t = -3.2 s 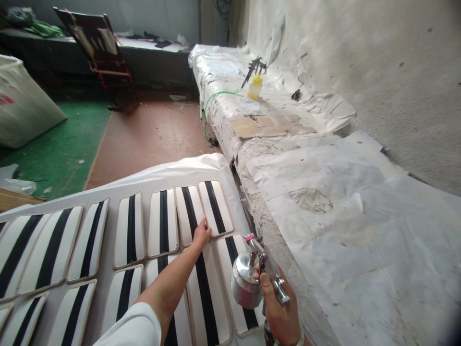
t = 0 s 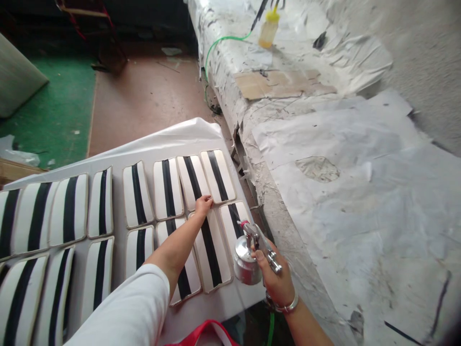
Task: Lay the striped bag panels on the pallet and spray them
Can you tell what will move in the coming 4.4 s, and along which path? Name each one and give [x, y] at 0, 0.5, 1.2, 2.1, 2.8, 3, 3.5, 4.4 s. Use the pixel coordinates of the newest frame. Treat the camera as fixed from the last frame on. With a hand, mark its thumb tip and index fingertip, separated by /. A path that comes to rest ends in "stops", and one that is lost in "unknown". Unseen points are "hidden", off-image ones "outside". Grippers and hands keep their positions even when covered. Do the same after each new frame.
silver spray gun with green hose: [253, 254] [252, 255] [260, 252] [249, 224] [251, 243] [250, 245] [242, 220] [248, 254]
right hand: [257, 253]/[255, 236] [254, 251]/[251, 239] [261, 244]/[259, 237] [254, 218]/[251, 213] [252, 235]/[251, 229] [251, 238]/[250, 228] [246, 217]/[244, 204] [252, 248]/[250, 236]

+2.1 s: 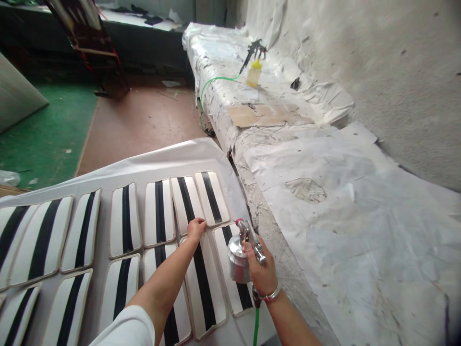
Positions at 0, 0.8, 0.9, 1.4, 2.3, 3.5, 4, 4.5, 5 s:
silver spray gun with green hose: [243, 251] [245, 272] [245, 275] [236, 247] [243, 286] [237, 283] [227, 266] [220, 243] [211, 230]
left hand: [204, 223]/[206, 222] [204, 223]/[205, 222] [204, 223]/[205, 222] [204, 223]/[206, 222] [204, 223]/[205, 222] [204, 222]/[205, 221] [195, 227]/[198, 222] [191, 231]/[197, 224] [191, 231]/[198, 223]
right hand: [247, 244]/[244, 238] [247, 263]/[245, 256] [246, 266]/[244, 255] [239, 243]/[237, 229] [246, 279]/[244, 264] [239, 279]/[237, 264] [228, 260]/[226, 248] [221, 239]/[220, 226] [214, 220]/[212, 214]

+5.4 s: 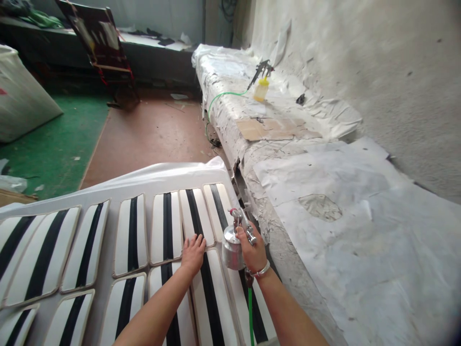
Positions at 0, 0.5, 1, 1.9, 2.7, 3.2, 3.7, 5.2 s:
silver spray gun with green hose: [236, 240] [242, 235] [249, 231] [263, 262] [268, 295] [245, 273] [258, 272] [249, 263]
left hand: [199, 250]/[207, 241] [210, 235]/[211, 229] [213, 237]/[215, 231] [213, 238]/[214, 231] [207, 239]/[210, 232] [200, 242]/[201, 234] [212, 229]/[216, 229] [207, 231]/[210, 223]
right hand: [239, 228]/[236, 223] [245, 223]/[242, 219] [253, 219]/[250, 220] [264, 249]/[260, 244] [269, 285]/[263, 275] [251, 269]/[245, 258] [269, 271]/[260, 266] [257, 261]/[251, 251]

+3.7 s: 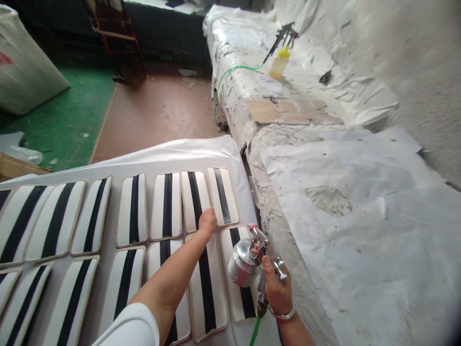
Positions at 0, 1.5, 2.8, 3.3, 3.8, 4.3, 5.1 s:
silver spray gun with green hose: [251, 258] [244, 248] [232, 236] [228, 233] [223, 230] [227, 227] [216, 226]
right hand: [263, 257]/[255, 252] [252, 247]/[247, 237] [236, 232]/[235, 218] [231, 228]/[228, 214] [226, 225]/[222, 217] [232, 221]/[228, 212] [220, 220]/[216, 207]

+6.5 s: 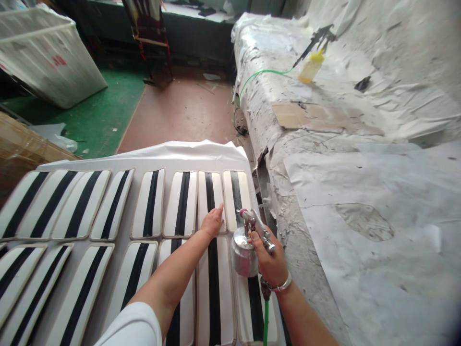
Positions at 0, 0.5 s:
left hand: [220, 219]/[224, 204] [223, 225]/[226, 221]

